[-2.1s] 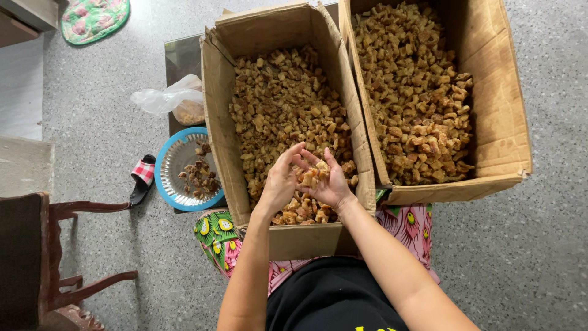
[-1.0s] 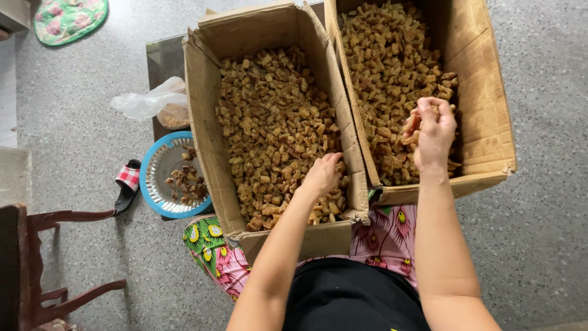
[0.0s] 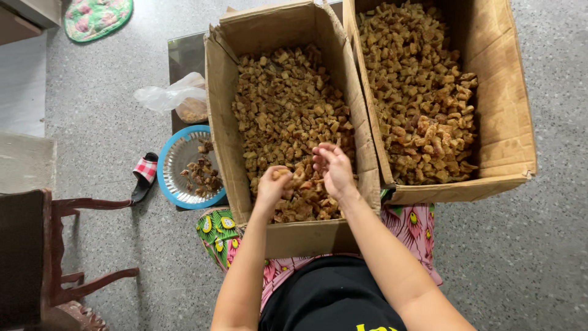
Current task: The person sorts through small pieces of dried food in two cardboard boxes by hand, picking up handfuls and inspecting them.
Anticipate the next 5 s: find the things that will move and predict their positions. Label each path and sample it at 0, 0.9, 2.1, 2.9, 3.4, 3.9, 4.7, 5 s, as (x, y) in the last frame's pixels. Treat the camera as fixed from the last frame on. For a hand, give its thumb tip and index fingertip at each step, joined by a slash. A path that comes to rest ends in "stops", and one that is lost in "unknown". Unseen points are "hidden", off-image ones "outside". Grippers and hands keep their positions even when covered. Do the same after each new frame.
handful of golden-brown dried food pieces: (282, 175) (313, 170) (317, 168) (330, 165) (318, 169) (321, 168) (312, 168) (302, 167)
left hand: (290, 174)/(288, 168) (311, 175)/(309, 164) (269, 158)/(284, 163) (304, 174)/(302, 163) (299, 169)/(306, 151) (310, 166)/(312, 162) (296, 160)/(306, 168) (289, 159)/(298, 167)
right hand: (323, 147)/(320, 143) (332, 145)/(304, 147) (330, 147)/(320, 155) (344, 147)/(331, 149) (336, 145)/(311, 145) (341, 144)/(309, 143) (329, 149)/(311, 152) (304, 166)/(298, 159)

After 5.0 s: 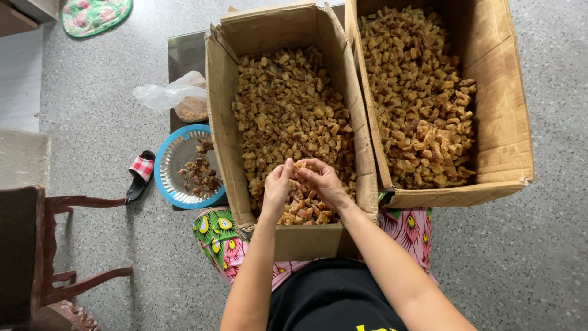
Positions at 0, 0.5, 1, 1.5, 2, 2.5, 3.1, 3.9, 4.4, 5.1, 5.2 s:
handful of golden-brown dried food pieces: (302, 169) (306, 174) (320, 170) (317, 170) (314, 174) (303, 173) (301, 172) (305, 175) stops
left hand: (290, 161)/(299, 169) (294, 165)/(302, 164) (280, 165)/(290, 162) (283, 165)/(285, 152) (282, 167)/(286, 157) (300, 174)/(293, 161) (290, 171)/(290, 156) (290, 170)/(294, 167) (299, 174)/(300, 166) (294, 174)/(300, 169) (290, 172)/(298, 169)
right hand: (304, 168)/(299, 161) (310, 164)/(302, 163) (329, 155)/(318, 157) (335, 152)/(323, 158) (325, 155)/(317, 163) (303, 169)/(298, 165) (316, 163)/(311, 160) (304, 177)/(301, 171) (307, 175)/(298, 168) (309, 178)/(303, 170) (312, 177)/(304, 170)

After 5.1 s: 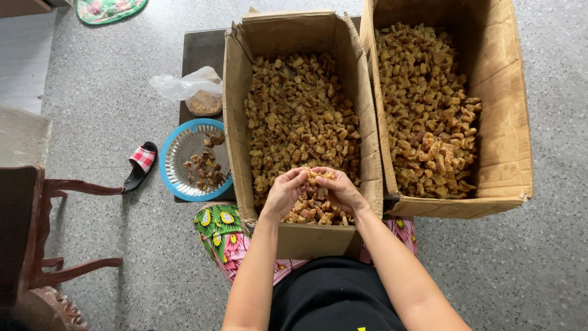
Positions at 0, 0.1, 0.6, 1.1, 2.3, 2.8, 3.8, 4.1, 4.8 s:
handful of golden-brown dried food pieces: (313, 177) (313, 178) (316, 174) (315, 176) (332, 175) (447, 108) hidden hidden hidden
handful of golden-brown dried food pieces: hidden hidden hidden hidden hidden hidden hidden (295, 161) (317, 158)
left hand: (303, 173)/(309, 169) (300, 171)/(307, 168) (311, 175)/(310, 167) (310, 178)/(308, 169) (280, 164)/(282, 160) (274, 170)/(271, 162) (295, 171)/(270, 155) (304, 179)/(284, 158) (278, 158)/(280, 151)
right hand: (318, 178)/(312, 170) (321, 178)/(313, 170) (320, 174)/(315, 162) (317, 175)/(308, 172) (341, 152)/(328, 155) (461, 74)/(454, 85) (306, 165)/(313, 135) (296, 176)/(295, 150) (344, 141)/(319, 140)

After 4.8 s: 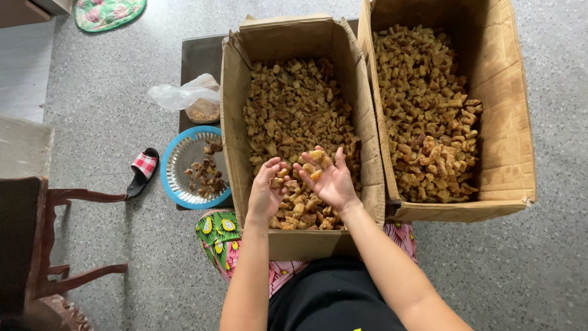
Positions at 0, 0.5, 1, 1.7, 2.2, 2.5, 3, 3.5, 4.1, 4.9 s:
handful of golden-brown dried food pieces: (315, 165) (316, 176) (315, 172) (303, 179) (303, 180) (303, 180) (330, 171) (329, 172) (327, 177) (334, 172)
left hand: (276, 166)/(278, 159) (295, 163)/(296, 153) (319, 182)/(313, 175) (283, 171)/(292, 166) (298, 176)/(294, 167) (291, 171)/(294, 167) (286, 171)/(282, 159) (309, 221)/(298, 188) (319, 187)/(325, 164) (296, 155)/(290, 150)
right hand: (343, 148)/(317, 147) (336, 155)/(314, 155) (328, 157)/(310, 160) (314, 169)/(304, 168) (306, 173)/(299, 174) (310, 170)/(301, 172) (342, 155)/(329, 154) (345, 158)/(334, 152) (337, 160)/(317, 152) (348, 154)/(335, 151)

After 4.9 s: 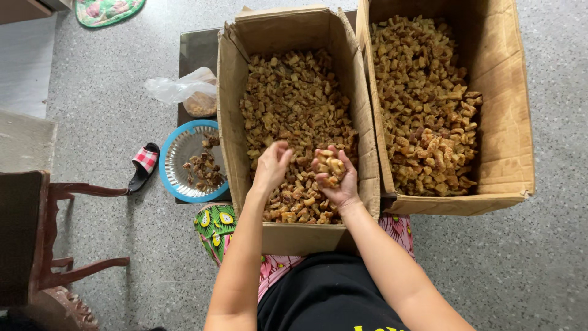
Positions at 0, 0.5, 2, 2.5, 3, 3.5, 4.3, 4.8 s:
handful of golden-brown dried food pieces: (330, 167) (332, 178) (319, 167) (314, 169) (314, 168) (306, 177) (313, 169) (377, 119)
left hand: (292, 150)/(287, 145) (315, 200)/(292, 174) (304, 157)/(310, 141) (295, 156)/(300, 139) (290, 155)/(295, 150) (295, 152)/(291, 157) (298, 165)/(297, 156) (274, 182)/(265, 168)
right hand: (343, 149)/(331, 146) (346, 164)/(334, 155) (335, 142)/(310, 141) (329, 148)/(308, 146) (329, 149)/(306, 146) (304, 159)/(292, 159) (325, 148)/(305, 147) (391, 98)/(378, 104)

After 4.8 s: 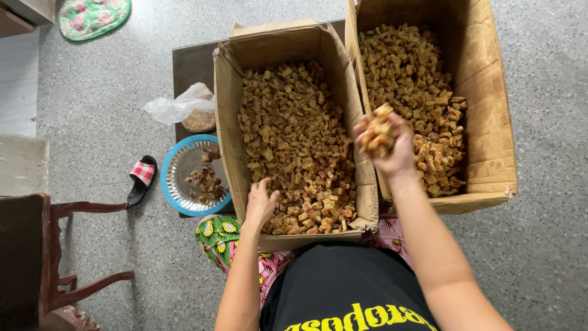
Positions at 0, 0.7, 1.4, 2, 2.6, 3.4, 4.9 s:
left hand: (278, 191)/(269, 178) (304, 206)/(295, 192) (292, 164)/(298, 147) (295, 171)/(295, 145) (293, 165)/(297, 144) (280, 162)/(283, 158) (309, 189)/(302, 175)
right hand: (390, 113)/(378, 118) (358, 131)/(359, 121) (325, 153)/(303, 150) (318, 159)/(303, 153) (323, 154)/(301, 152) (330, 151)/(313, 150) (420, 87)/(429, 79)

